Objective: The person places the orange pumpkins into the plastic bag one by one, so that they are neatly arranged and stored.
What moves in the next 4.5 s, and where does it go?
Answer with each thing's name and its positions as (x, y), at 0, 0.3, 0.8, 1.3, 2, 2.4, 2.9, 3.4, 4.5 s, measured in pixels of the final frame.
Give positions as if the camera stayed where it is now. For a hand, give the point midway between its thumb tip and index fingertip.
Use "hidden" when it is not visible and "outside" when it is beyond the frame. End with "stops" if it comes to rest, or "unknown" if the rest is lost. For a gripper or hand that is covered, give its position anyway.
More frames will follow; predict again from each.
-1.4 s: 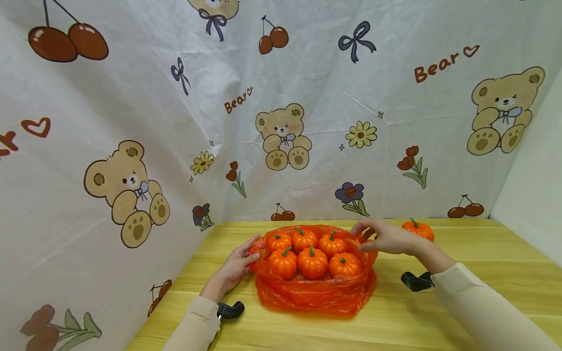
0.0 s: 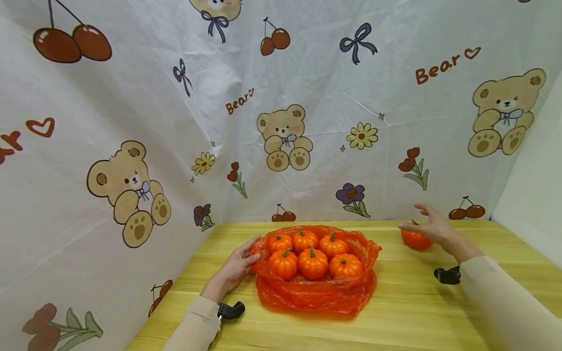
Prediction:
small orange pumpkin: (417, 236) (417, 235) (417, 234) (417, 228) (404, 227) (384, 226) (347, 234) (323, 251) hidden
right hand: (414, 216) (418, 223) (420, 232) (419, 226) (403, 224) (382, 226) (345, 237) (325, 254) unknown

